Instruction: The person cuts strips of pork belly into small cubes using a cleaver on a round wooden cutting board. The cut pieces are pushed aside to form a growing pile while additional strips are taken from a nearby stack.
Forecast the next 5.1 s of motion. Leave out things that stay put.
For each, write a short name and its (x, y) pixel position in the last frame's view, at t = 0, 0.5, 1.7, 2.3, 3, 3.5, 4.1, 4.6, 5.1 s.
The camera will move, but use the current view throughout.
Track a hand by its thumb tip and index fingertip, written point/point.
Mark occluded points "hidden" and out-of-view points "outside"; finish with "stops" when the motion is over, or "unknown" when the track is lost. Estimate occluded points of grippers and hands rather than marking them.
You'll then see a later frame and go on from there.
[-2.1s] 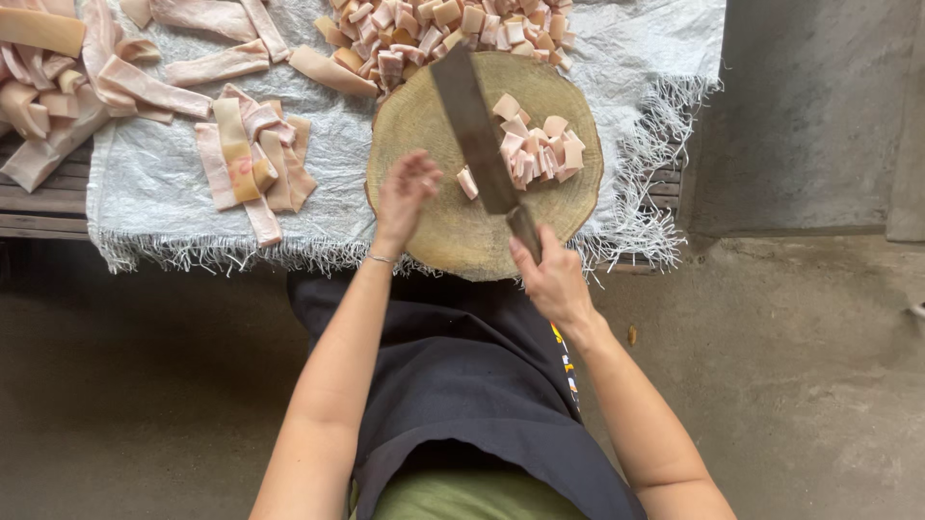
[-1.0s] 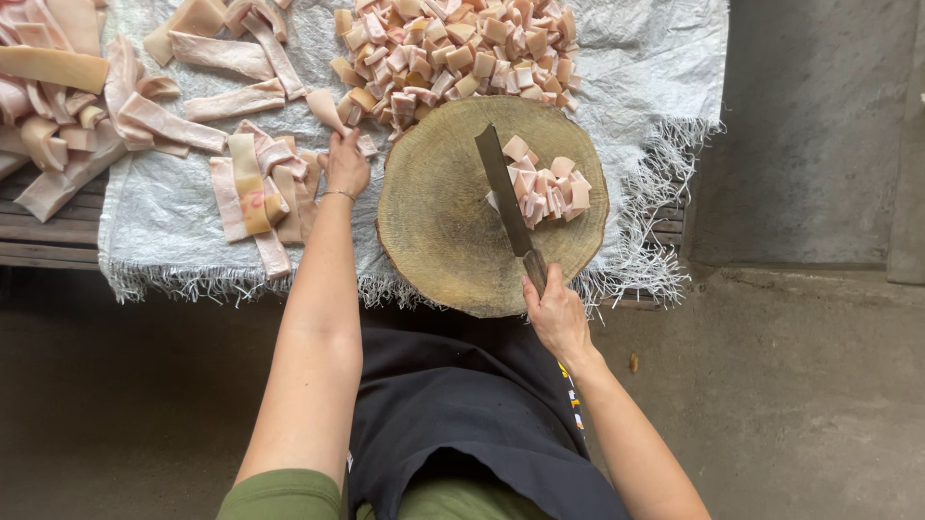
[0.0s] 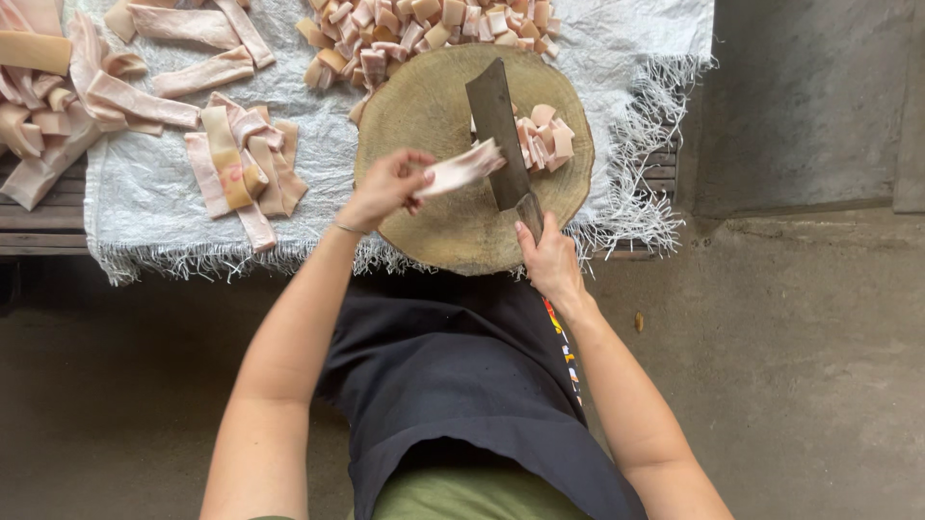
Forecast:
cleaver: (504, 152) (516, 116) (492, 163) (474, 170) (453, 171) (521, 126) (502, 133) (494, 154) (576, 150)
pale pink pork strip: (460, 170) (433, 193) (441, 208) (453, 204) (440, 203) (458, 198) (454, 198) (456, 213) hidden
small heap of pork cubes: (543, 142) (543, 142) (543, 142) (543, 142) (543, 142) (543, 142) (543, 142) (543, 142) (511, 149)
left hand: (435, 175)/(437, 164) (397, 201)/(396, 195) (419, 206)/(421, 200) (435, 201)/(432, 197) (420, 200)/(420, 195) (440, 199)/(438, 197) (433, 193)/(436, 189) (447, 207)/(444, 200) (503, 208)/(470, 149)
right hand: (520, 226)/(536, 227) (525, 219)/(542, 211) (515, 235)/(531, 234) (505, 242)/(522, 241) (486, 246)/(507, 236) (525, 234)/(540, 231) (510, 248)/(529, 228) (518, 242)/(527, 238) (562, 225)/(579, 228)

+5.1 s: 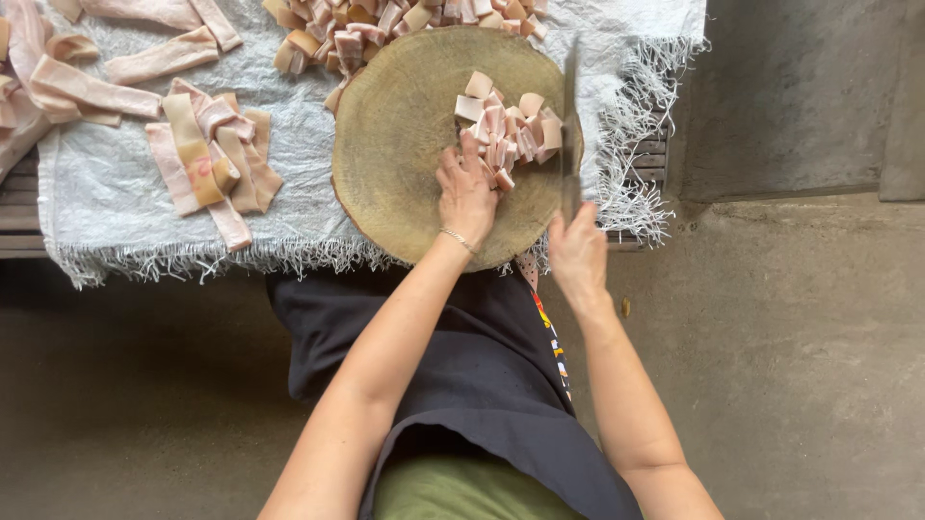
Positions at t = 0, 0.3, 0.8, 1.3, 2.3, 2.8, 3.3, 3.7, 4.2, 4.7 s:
cleaver: (571, 133) (503, 85) (486, 33) (540, 135) (540, 129) (522, 136) (519, 137) (537, 136) (527, 90) (521, 123)
pork strip with yellow rind: (192, 149) (192, 149) (192, 149) (192, 149) (192, 149) (192, 149) (195, 144) (470, 151) (448, 171) (443, 174)
small heap of pork cubes: (509, 130) (464, 51) outside hidden hidden hidden hidden hidden hidden hidden
left hand: (496, 193)/(461, 132) (476, 133)/(430, 75) (364, 24)/outside (408, 48)/outside (432, 102)/(428, 107) (211, 147)/(192, 144) (201, 138)/(193, 145) (435, 167)/(438, 165) (404, 180)/(402, 172) (410, 177)/(407, 170)
right hand: (557, 211)/(574, 214) (494, 175)/(511, 177) (493, 117)/(504, 115) (544, 217)/(562, 210) (541, 207)/(558, 200) (531, 218)/(548, 211) (537, 219)/(552, 200) (545, 219)/(561, 208) (545, 214)/(561, 194) (537, 206)/(548, 201)

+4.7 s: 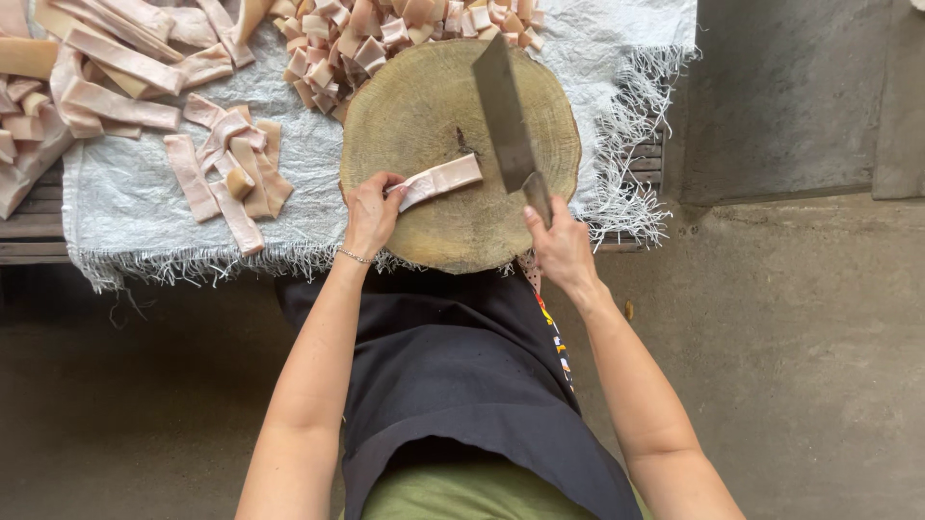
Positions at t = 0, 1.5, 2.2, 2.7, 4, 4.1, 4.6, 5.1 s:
cleaver: (509, 130) (460, 144) (458, 163) (524, 113) (511, 147) (507, 149) (496, 149) (468, 149)
pork strip with yellow rind: (435, 182) (446, 178) (450, 176) (454, 177) hidden hidden hidden hidden
pale pink pork strip: (237, 218) (237, 218) (237, 218) (237, 218) (224, 214) (227, 216) (442, 170) (440, 168)
left hand: (402, 186)/(400, 179) (426, 180)/(420, 175) (432, 170)/(430, 163) (428, 170)/(429, 160) (253, 231)/(235, 232) (250, 225)/(245, 226) (421, 181)/(414, 171) (416, 176)/(411, 168)
right hand: (527, 211)/(538, 205) (485, 231)/(502, 205) (488, 240)/(507, 222) (520, 222)/(539, 214) (529, 224)/(546, 212) (526, 228)/(543, 219) (517, 224)/(531, 213) (494, 227)/(513, 216)

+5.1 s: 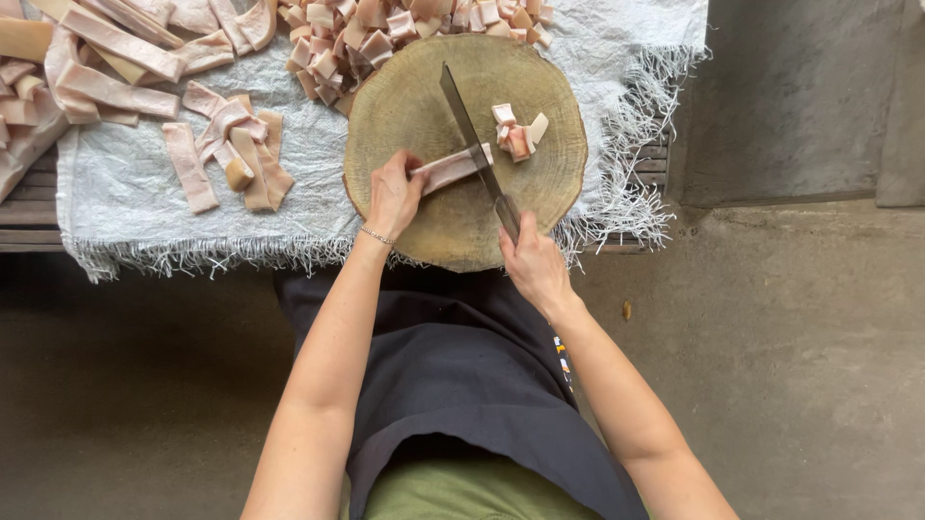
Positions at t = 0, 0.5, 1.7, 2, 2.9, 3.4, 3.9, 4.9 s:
cleaver: (476, 147) (482, 118) (453, 161) (479, 135) (511, 156) (498, 156) (529, 108) (496, 145)
pink pork strip with tan rind: (233, 163) (233, 163) (233, 163) (233, 163) (221, 156) (453, 170) (450, 173) (449, 178)
left hand: (422, 174)/(417, 166) (429, 170)/(424, 162) (433, 169)/(429, 157) (435, 167)/(429, 154) (219, 158)/(219, 139) (424, 173)/(422, 160) (420, 179)/(416, 174) (430, 178)/(429, 171)
right hand: (500, 228)/(519, 217) (502, 225)/(522, 207) (484, 233)/(505, 220) (505, 220)/(513, 219) (533, 239)/(547, 229) (522, 235)/(539, 228) (536, 227)/(552, 215) (523, 230)/(537, 224)

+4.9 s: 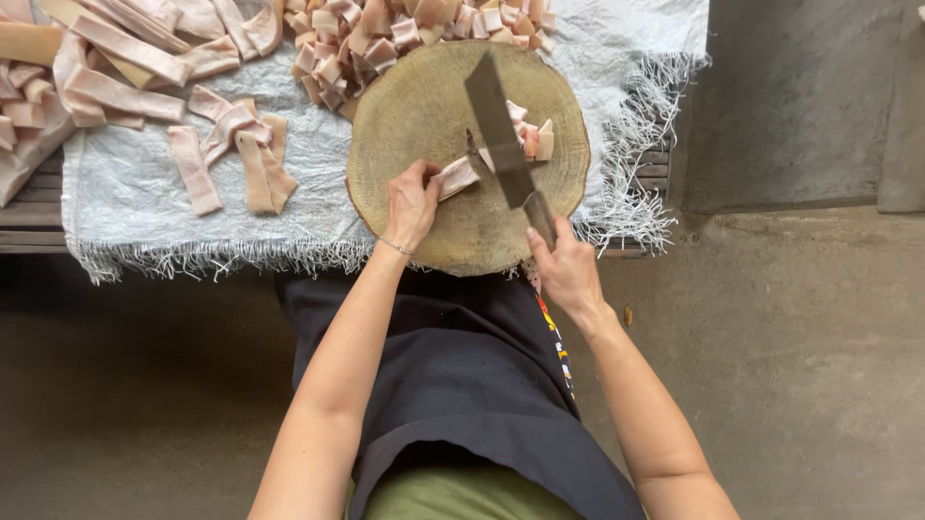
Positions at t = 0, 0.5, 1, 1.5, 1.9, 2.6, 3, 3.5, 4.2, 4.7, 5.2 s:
cleaver: (503, 144) (482, 157) (461, 165) (472, 131) (486, 176) (507, 150) (497, 124) (485, 148) (504, 115) (484, 151) (455, 155)
pork strip with tan rind: (254, 173) (254, 173) (254, 173) (254, 173) (251, 166) (443, 167) (448, 163) (436, 175) (456, 175) (458, 178) (450, 173)
left hand: (436, 178)/(435, 170) (439, 174)/(439, 171) (432, 167)/(431, 160) (397, 166)/(391, 143) (282, 192)/(246, 186) (417, 180)/(415, 165) (417, 175)/(414, 164) (416, 175)/(415, 169) (442, 174)/(438, 169) (443, 172)/(442, 165) (438, 173)/(434, 162)
right hand: (529, 229)/(543, 224) (518, 239)/(529, 230) (490, 246)/(510, 235) (514, 245)/(527, 225) (524, 249)/(537, 234) (528, 228)/(542, 218) (527, 219)/(542, 205) (519, 231)/(530, 227) (531, 223)/(545, 209) (519, 236)/(533, 221) (488, 233)/(510, 225)

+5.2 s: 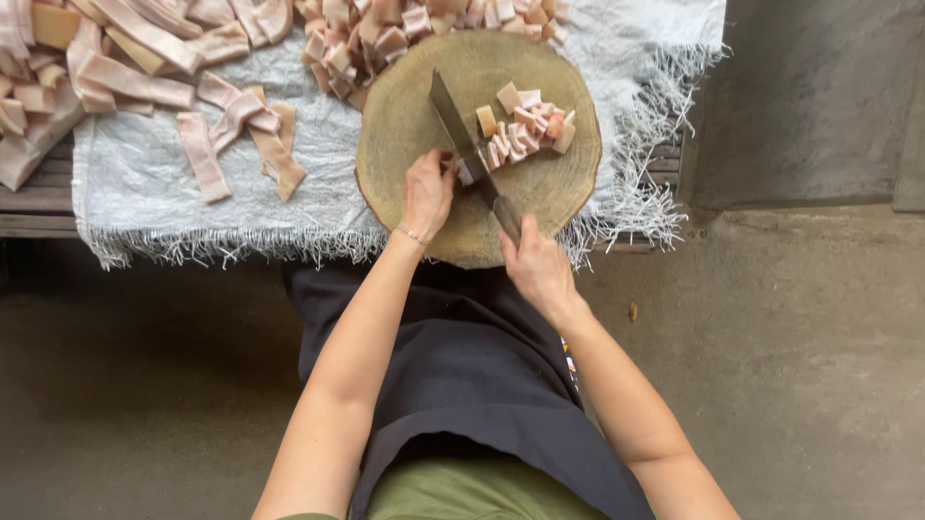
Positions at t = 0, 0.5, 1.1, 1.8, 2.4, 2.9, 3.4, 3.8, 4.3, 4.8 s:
cleaver: (470, 152) (476, 161) (527, 159) (532, 157) (529, 153) (493, 155) (503, 114) (532, 106) (526, 119) (514, 142)
long pork strip with tan rind: (279, 162) (279, 162) (254, 153) (258, 135) (469, 174) (460, 178) (462, 179) (454, 183) (459, 184) (469, 179)
left hand: (451, 169)/(448, 158) (320, 159)/(308, 145) (272, 172)/(261, 175) (270, 133)/(279, 158) (418, 180)/(414, 171) (412, 179)/(411, 175) (427, 181)/(423, 177) (431, 181)/(428, 177) (439, 180)/(435, 176) (451, 172)/(448, 171)
right hand: (500, 230)/(522, 223) (519, 249)/(531, 233) (550, 237)/(566, 230) (549, 234)/(566, 229) (549, 232)/(560, 229) (520, 231)/(541, 219) (524, 230)/(540, 217) (550, 225)/(567, 213) (545, 220)/(559, 211) (538, 227)/(551, 220)

